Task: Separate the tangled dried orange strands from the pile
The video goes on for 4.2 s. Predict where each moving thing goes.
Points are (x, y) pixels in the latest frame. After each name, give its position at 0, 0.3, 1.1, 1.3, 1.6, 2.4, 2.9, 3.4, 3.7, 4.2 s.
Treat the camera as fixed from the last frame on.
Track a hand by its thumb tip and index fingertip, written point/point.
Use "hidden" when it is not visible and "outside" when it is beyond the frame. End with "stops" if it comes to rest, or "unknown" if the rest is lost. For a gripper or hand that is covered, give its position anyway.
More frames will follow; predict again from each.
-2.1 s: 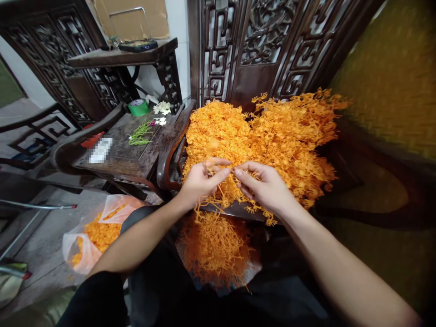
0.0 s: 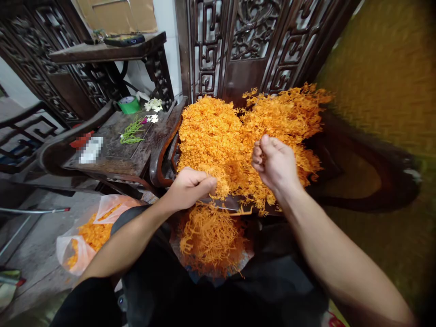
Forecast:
branching orange strand: (218, 200) (203, 198) (199, 209) (214, 187) (216, 188) (187, 189) (208, 192) (237, 193) (212, 176) (209, 170)
left hand: (220, 179)/(213, 197) (223, 191)/(217, 205) (221, 184)/(216, 198) (217, 169)/(216, 182) (220, 173)/(212, 189) (164, 126)/(175, 149) (201, 151)/(210, 173) (215, 169)/(218, 164) (215, 163)/(208, 169) (204, 152)/(202, 159)
right hand: (250, 139)/(249, 151) (221, 179)/(220, 181) (252, 143)/(252, 152) (229, 164)/(226, 169) (218, 177)/(220, 183) (212, 191)/(219, 204) (204, 168)/(208, 183) (225, 180)/(224, 192) (211, 179)/(214, 183) (243, 152)/(243, 157)

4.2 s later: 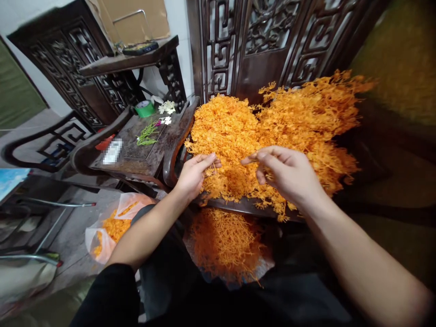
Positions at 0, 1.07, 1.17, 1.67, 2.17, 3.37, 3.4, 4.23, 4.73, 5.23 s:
branching orange strand: (221, 171) (239, 178) (239, 178) (230, 182) (222, 201) (205, 171) (205, 171) (251, 171) (206, 170) (223, 185)
left hand: (216, 153)/(214, 160) (233, 161)/(229, 151) (232, 161)/(231, 157) (224, 161)/(222, 176) (239, 186)/(234, 201) (201, 138)/(205, 149) (200, 137)/(205, 148) (204, 156)/(215, 167) (215, 154)/(207, 159) (234, 176)/(219, 168)
right hand: (258, 152)/(258, 157) (259, 160)/(244, 165) (261, 158)/(248, 161) (249, 160)/(255, 172) unknown

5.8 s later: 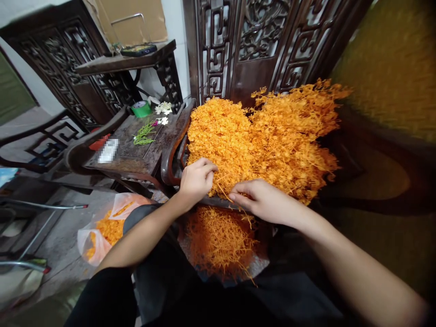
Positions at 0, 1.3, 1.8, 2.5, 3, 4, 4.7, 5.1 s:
branching orange strand: (223, 191) (242, 180) (236, 195) (241, 196) (224, 175) (210, 192) (225, 179) (236, 182)
left hand: (211, 170)/(219, 171) (210, 159)/(208, 157) (218, 185)/(224, 193) (220, 184)/(237, 189) (209, 170)/(215, 171) (225, 166)/(219, 173) (235, 158)/(231, 165) (237, 174)/(230, 182)
right hand: (231, 195)/(242, 206) (247, 171)/(242, 176) (232, 162)/(236, 167) (231, 192)/(226, 188) (255, 151)/(254, 154) (214, 187)/(234, 197) (244, 158)/(243, 151) (275, 142)/(271, 145)

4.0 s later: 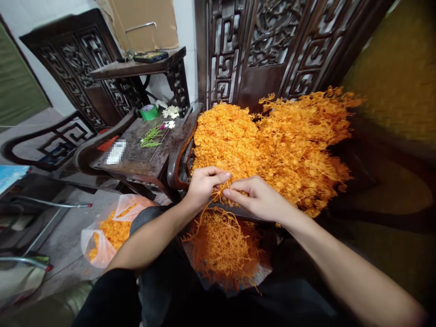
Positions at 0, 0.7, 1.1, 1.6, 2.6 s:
branching orange strand: (217, 198) (233, 185) (243, 189) (221, 201) (212, 231)
left hand: (233, 173)/(226, 179) (244, 164)/(239, 172) (245, 181)/(237, 188) (240, 190)/(231, 196) (217, 210)/(215, 214)
right hand: (221, 193)/(242, 204) (253, 165)/(251, 158) (285, 150)/(280, 153) (278, 158)/(278, 165) (218, 201)/(219, 205)

